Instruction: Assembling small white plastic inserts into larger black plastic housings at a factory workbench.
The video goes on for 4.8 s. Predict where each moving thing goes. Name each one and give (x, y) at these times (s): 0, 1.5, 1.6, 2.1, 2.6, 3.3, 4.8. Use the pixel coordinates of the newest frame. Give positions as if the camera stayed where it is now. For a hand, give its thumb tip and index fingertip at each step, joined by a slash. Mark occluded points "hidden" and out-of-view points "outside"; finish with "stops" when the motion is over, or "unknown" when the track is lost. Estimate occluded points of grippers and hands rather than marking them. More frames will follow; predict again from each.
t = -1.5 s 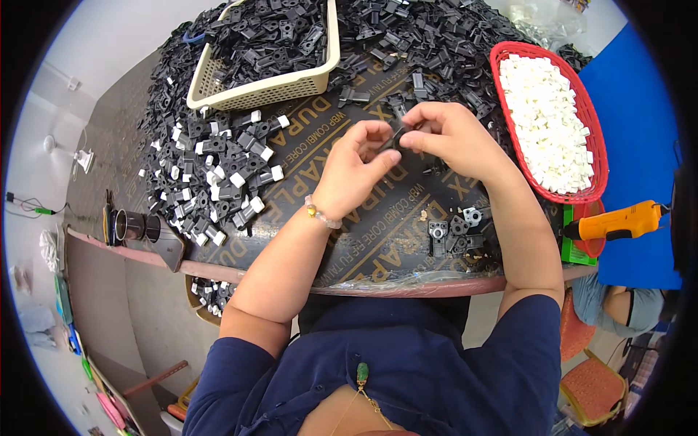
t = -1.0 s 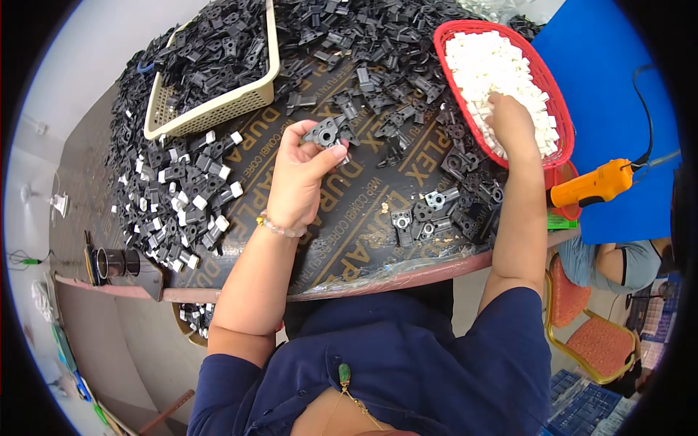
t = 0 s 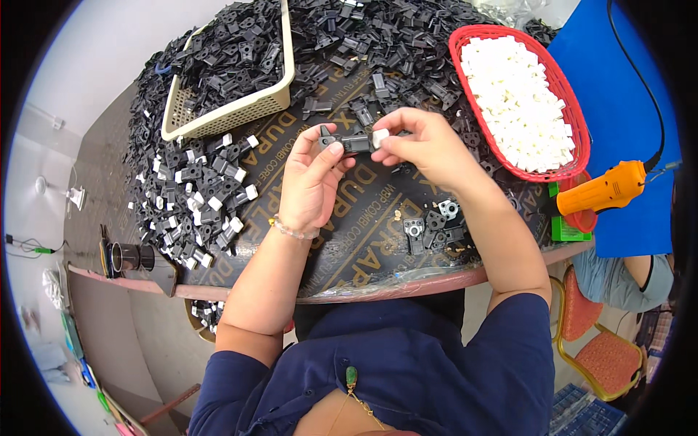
black plastic housing: hidden (332, 163) (332, 163) (335, 160) (359, 158) (372, 158) (357, 146)
left hand: (338, 146)/(330, 126) (311, 137)/(314, 125) (330, 138)/(328, 120) (345, 168)/(337, 147) (348, 153)/(356, 134) (350, 157)/(355, 143) (359, 163)/(342, 132)
right hand: (380, 140)/(375, 132) (307, 62)/(320, 63) (380, 83)/(384, 76) (436, 137)/(431, 128) (437, 140)/(427, 128) (383, 161)/(375, 129) (476, 100)/(476, 90)

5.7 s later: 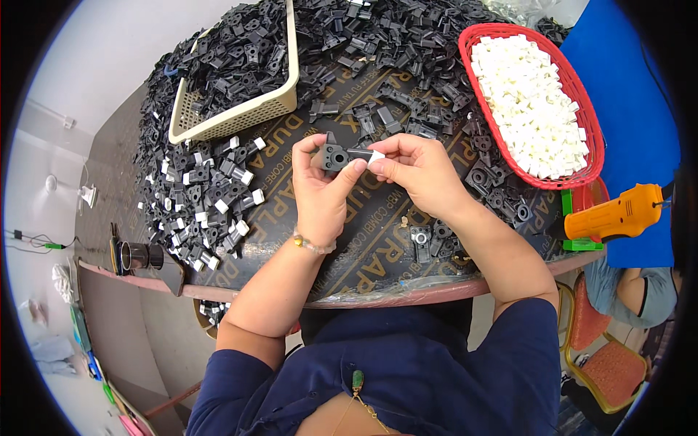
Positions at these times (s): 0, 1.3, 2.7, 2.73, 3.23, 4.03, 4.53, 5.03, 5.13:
black plastic housing: hidden hidden (380, 162) (380, 163) (386, 166) (356, 154) (348, 155) (356, 159) (368, 168)
small white plastic insert: hidden hidden hidden hidden hidden hidden (402, 150) (385, 172) (390, 190)
left hand: (361, 163)/(332, 134) (365, 172)/(371, 138) (365, 166)/(371, 147) (365, 167)/(371, 149) (383, 183)/(385, 159) (360, 168)/(360, 153) (363, 164)/(343, 132) (372, 174)/(353, 129) (372, 174)/(361, 128)
right hand: (374, 166)/(368, 155) (412, 100)/(410, 95) (396, 173)/(392, 137) (394, 175)/(390, 139) (398, 173)/(393, 142) (518, 133)/(526, 128) (403, 156)/(400, 141) (381, 185)/(377, 147) (382, 202)/(372, 139)

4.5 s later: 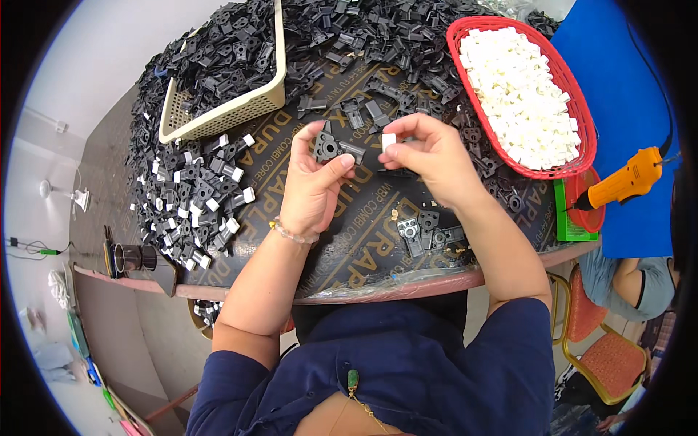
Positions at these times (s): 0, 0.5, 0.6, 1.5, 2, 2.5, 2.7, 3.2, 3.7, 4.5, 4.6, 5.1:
black plastic housing: (335, 148) (342, 152) (355, 161) hidden hidden hidden hidden hidden hidden hidden hidden hidden
small white plastic insert: (388, 142) (372, 164) (377, 182) hidden hidden hidden hidden hidden hidden hidden hidden hidden
black plastic housing: hidden hidden hidden hidden (360, 158) (340, 145) (339, 142) (345, 151) (356, 159) (368, 159) (372, 152) (336, 146)
black plastic housing half: hidden hidden hidden hidden hidden hidden hidden (383, 146) (366, 152) hidden hidden hidden
left hand: (350, 157)/(329, 125) (359, 166)/(339, 122) (358, 166)/(347, 121) (321, 137)/(325, 121) (365, 170)/(354, 132) (335, 149)/(324, 124) (326, 148)/(321, 129) (336, 144)/(337, 131) (347, 154)/(364, 137) (366, 177)/(372, 159) (363, 175)/(371, 160) (351, 164)/(342, 132)
right hand: (390, 147)/(386, 132) (368, 177)/(364, 139) (369, 194)/(358, 132) (311, 140)/(314, 129) (365, 152)/(369, 143) (449, 137)/(453, 109) (440, 144)/(434, 126) (382, 151)/(380, 124) (359, 166)/(369, 138) (386, 152)/(390, 139) (426, 107)/(429, 95) (481, 93)/(473, 74)

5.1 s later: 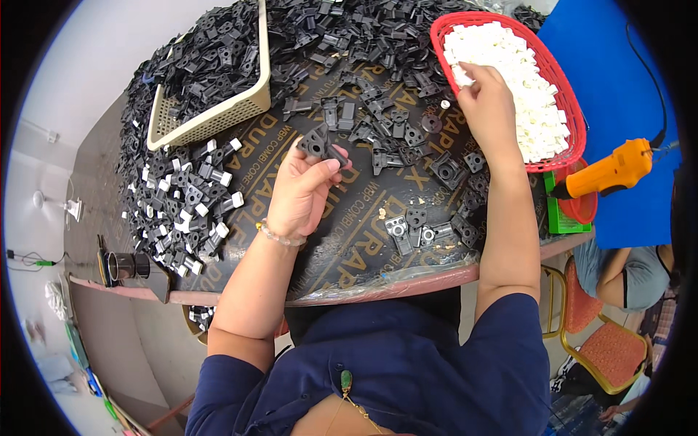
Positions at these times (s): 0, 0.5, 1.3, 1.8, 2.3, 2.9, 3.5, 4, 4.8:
black plastic housing: (322, 147) (315, 147) (299, 170) hidden hidden hidden hidden hidden hidden
small white plastic insert: (462, 76) (351, 149) (313, 203) hidden hidden hidden hidden hidden hidden
black plastic housing: hidden hidden hidden hidden (331, 147) (369, 191) (330, 147) (355, 151) (342, 142)
black plastic housing half: hidden hidden hidden hidden hidden (395, 195) (382, 155) (378, 152) hidden
left hand: (337, 164)/(327, 133) (331, 156)/(313, 137) (295, 141)/(339, 141) (288, 142)/(305, 134) (318, 143)/(327, 129) (365, 195)/(381, 188) (323, 146)/(327, 130) (347, 164)/(354, 144) (342, 163)/(344, 156)
right hand: (467, 89)/(459, 70) (346, 166)/(348, 146) (303, 226)/(286, 152) (202, 161)/(210, 143) (337, 163)/(322, 121) (405, 201)/(395, 174) (382, 164)/(379, 138) (361, 164)/(357, 134) (432, 96)/(439, 81)

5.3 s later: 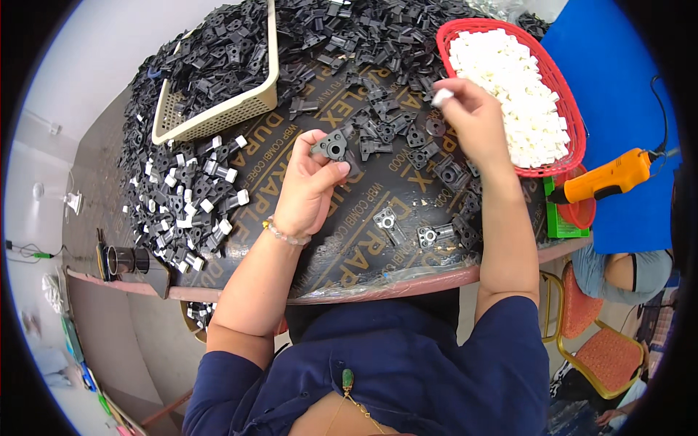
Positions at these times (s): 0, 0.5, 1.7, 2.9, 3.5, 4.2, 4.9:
black plastic housing: (333, 147) (318, 144) hidden hidden hidden hidden hidden
small white plastic insert: (442, 97) (351, 154) hidden hidden hidden hidden hidden
black plastic housing: hidden hidden hidden (343, 147) (349, 152) (355, 150) (327, 143)
black plastic housing half: hidden hidden hidden (370, 143) (356, 143) hidden hidden
left hand: (344, 165)/(329, 130) (337, 153)/(310, 128) (294, 139)/(312, 134) (336, 149)/(336, 129) (333, 153)/(344, 139) (350, 168)/(349, 152) (338, 159)/(325, 133)
right hand: (442, 103)/(436, 91) (354, 154)/(351, 146) (285, 116)/(288, 110) (369, 155)/(356, 125) (359, 161)/(348, 124) (367, 153)/(367, 141) (495, 99)/(498, 95)

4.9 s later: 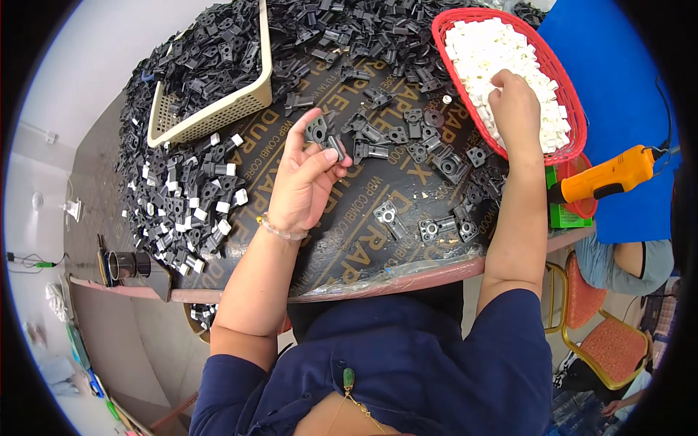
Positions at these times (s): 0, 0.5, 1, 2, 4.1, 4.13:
small white plastic insert: hidden (360, 145) (365, 134) (341, 159) hidden hidden
left hand: (335, 153)/(321, 127) (332, 145)/(308, 118) (334, 147)/(308, 120) (276, 126)/(330, 110) (349, 160)/(354, 134) (350, 163)/(353, 137)
right hand: (494, 88)/(497, 84) (358, 153)/(353, 136) (366, 137)/(363, 123) (329, 188)/(309, 114) (358, 164)/(355, 119) (358, 162)/(356, 121)

